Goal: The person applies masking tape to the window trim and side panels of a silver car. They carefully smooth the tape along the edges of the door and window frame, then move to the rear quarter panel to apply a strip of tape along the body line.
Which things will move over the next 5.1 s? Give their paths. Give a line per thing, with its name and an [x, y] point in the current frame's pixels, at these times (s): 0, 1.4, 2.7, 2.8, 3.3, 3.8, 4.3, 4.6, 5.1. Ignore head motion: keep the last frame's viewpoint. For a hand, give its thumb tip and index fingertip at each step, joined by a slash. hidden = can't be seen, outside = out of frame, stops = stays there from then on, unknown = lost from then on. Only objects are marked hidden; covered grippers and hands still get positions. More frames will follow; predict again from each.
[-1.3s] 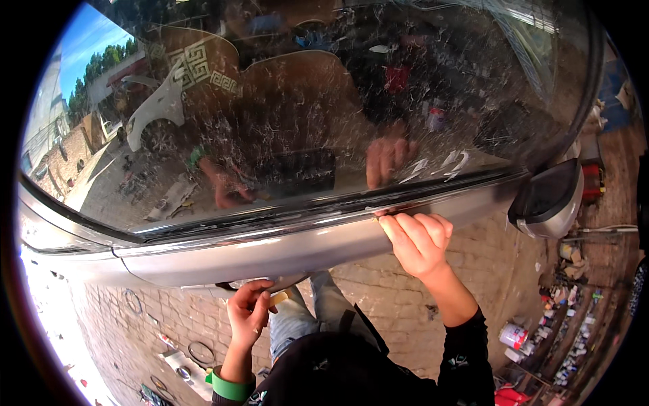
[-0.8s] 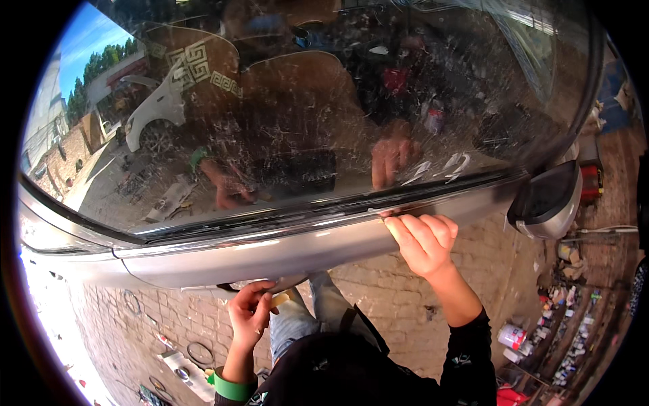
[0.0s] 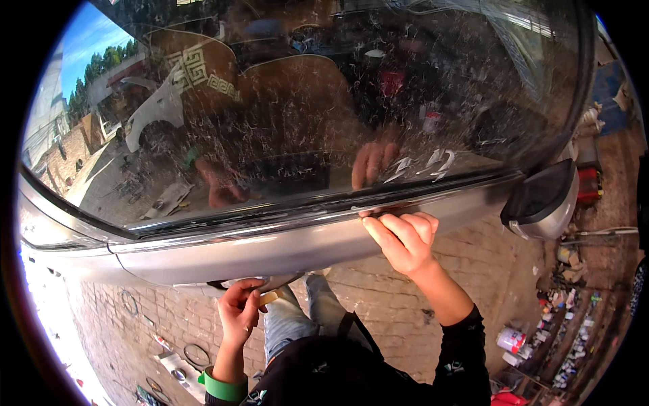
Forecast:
roll of yellow masking tape: [267, 297] [270, 296] [277, 293] [277, 293] [280, 293] [284, 292] stops
left hand: [257, 290]/[260, 282] [259, 289]/[261, 280] [267, 287]/[268, 276] [267, 287]/[269, 276] [272, 287]/[273, 275] [276, 290]/[276, 275] [275, 288]/[276, 274] [277, 290]/[277, 276] [279, 290]/[278, 275]
right hand: [373, 225]/[367, 218] [375, 223]/[368, 216] [360, 221]/[354, 217] [354, 222]/[346, 218] [297, 233]/[278, 232] [285, 235]/[267, 232] [285, 243]/[268, 233] stops

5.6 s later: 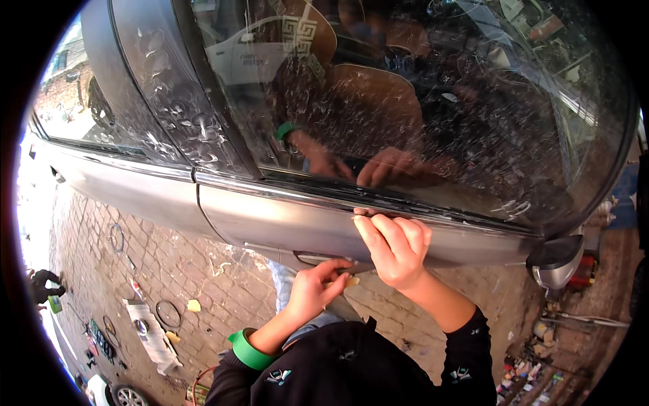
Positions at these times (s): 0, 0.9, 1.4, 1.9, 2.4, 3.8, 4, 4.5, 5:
small folded piece of sandpaper: hidden hidden hidden [341, 219] [330, 214] [365, 223] [349, 220] [356, 218] [399, 243]
right hand: [371, 233]/[363, 219] [360, 220]/[352, 212] [346, 231]/[336, 214] [347, 230]/[339, 217] [350, 229]/[340, 214] [368, 235]/[366, 217] [365, 235]/[359, 221] [362, 235]/[362, 216] [405, 254]/[406, 241]

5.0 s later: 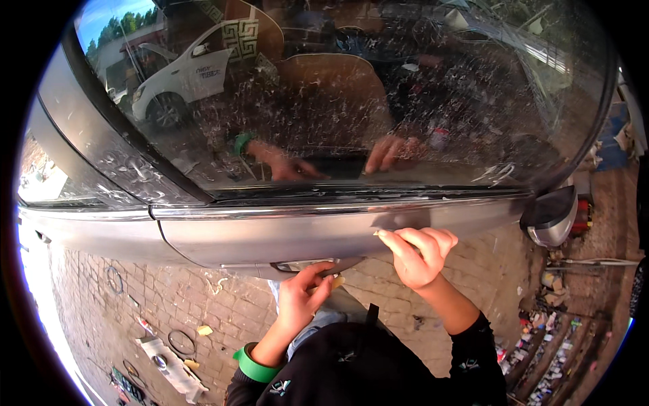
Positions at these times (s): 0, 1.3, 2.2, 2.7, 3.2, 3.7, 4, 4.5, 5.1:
roll of yellow masking tape: [337, 282] [334, 281] [328, 280] [319, 278] [311, 280] [304, 284] [298, 287] [299, 284] [299, 280]
small folded piece of sandpaper: [378, 232] [388, 214] [369, 213] [450, 242] [458, 252] [484, 229] [496, 211] [504, 209] [507, 200]
left hand: [330, 279]/[329, 266] [326, 276]/[326, 262] [320, 275]/[321, 263] [309, 271]/[312, 262] [299, 265]/[304, 260] [298, 266]/[300, 260] [294, 271]/[294, 261] [288, 287]/[290, 264] [297, 287]/[309, 270]
right hand: [388, 242]/[384, 230] [391, 224]/[393, 209] [382, 228]/[379, 217] [451, 245]/[454, 240] [458, 254]/[458, 250] [487, 229]/[488, 222] [499, 211]/[501, 207] [507, 208]/[508, 207] [508, 199]/[506, 203]

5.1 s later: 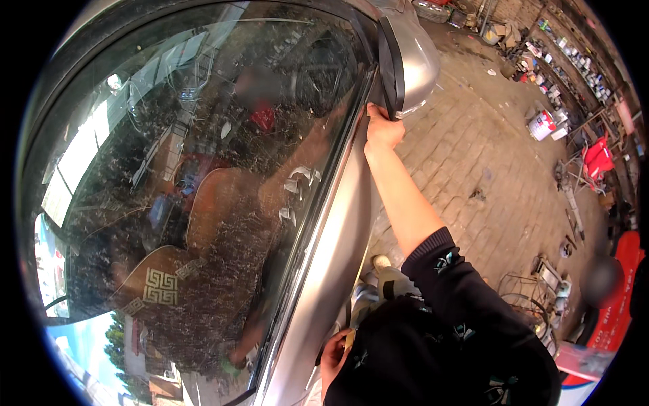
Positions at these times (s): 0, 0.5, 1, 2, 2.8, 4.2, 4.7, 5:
roll of yellow masking tape: [349, 340] [350, 338] [349, 333] [348, 330] [388, 320] [418, 309] [419, 325] [407, 345]
small folded piece of sandpaper: [369, 106] [364, 106] [359, 117] [349, 127] [382, 312] [411, 307] [408, 325] [400, 344]
left hand: [353, 345]/[346, 328] [351, 343]/[348, 328] [352, 339]/[348, 323] [351, 335]/[346, 320] [393, 315]/[396, 310] [423, 308]/[423, 310] [423, 325]/[422, 327] [416, 341]/[414, 343]
right hand: [368, 105]/[372, 107] [364, 104]/[366, 110] [357, 111]/[359, 119] [349, 122]/[352, 133] [386, 312]/[394, 310] [344, 176]/[359, 125] [337, 372]/[296, 344] [318, 266]/[320, 213]

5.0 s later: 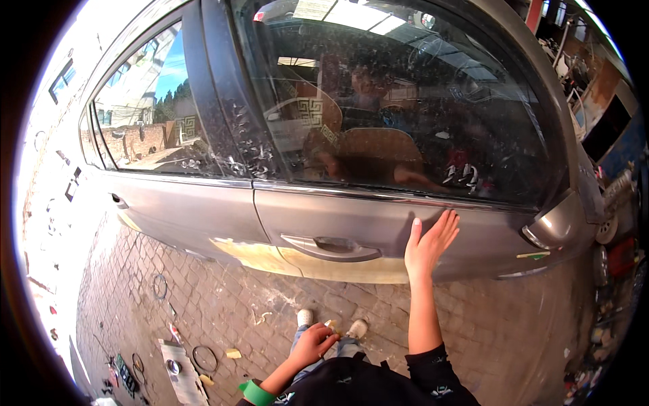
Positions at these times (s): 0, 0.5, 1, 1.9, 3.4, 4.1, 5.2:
roll of yellow masking tape: [331, 331] [267, 317] [228, 306] [240, 290] [185, 353] [195, 371] [172, 385]
small folded piece of sandpaper: [331, 324] [265, 308] [225, 298] [232, 282] hidden outside hidden
left hand: [338, 338]/[332, 338] [269, 321]/[269, 323] [229, 308]/[230, 310] [240, 292]/[243, 294] [180, 358]/[188, 358] outside [175, 395]/[168, 393]
right hand: [409, 219]/[446, 206] [255, 212]/[299, 192] [305, 200]/[351, 194] [220, 249]/[216, 216] [183, 345]/[186, 347] [191, 373]/[194, 373] [180, 394]/[175, 382]

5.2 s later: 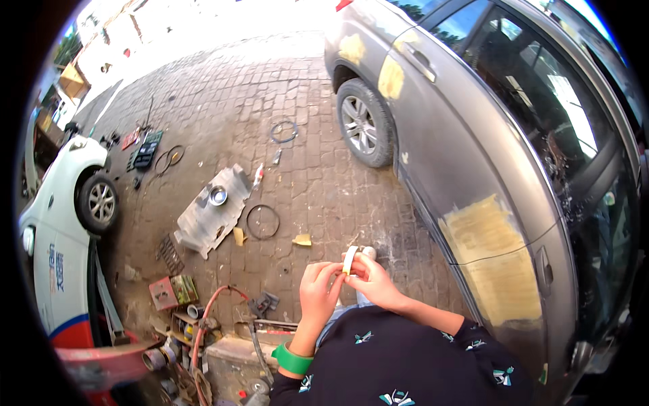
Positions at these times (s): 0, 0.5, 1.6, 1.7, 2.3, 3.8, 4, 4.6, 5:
roll of yellow masking tape: [349, 261] [366, 188] [442, 104] [447, 107] [499, 158] [519, 148] [522, 145] [527, 151] [542, 184]
left hand: [342, 276]/[339, 267] [364, 188]/[362, 185] [435, 103]/[434, 108] [439, 106]/[439, 111] [492, 163]/[493, 164] [510, 160]/[523, 163] [514, 155]/[526, 158] [519, 158]/[529, 162] [530, 190]/[541, 198]
right hand: [343, 277]/[341, 257] [362, 209]/[364, 190] [439, 130]/[439, 135] [447, 131]/[446, 138] [512, 176]/[519, 174] [552, 230]/[553, 233] [553, 223]/[554, 225] [557, 228]/[557, 232] [557, 263]/[556, 266]

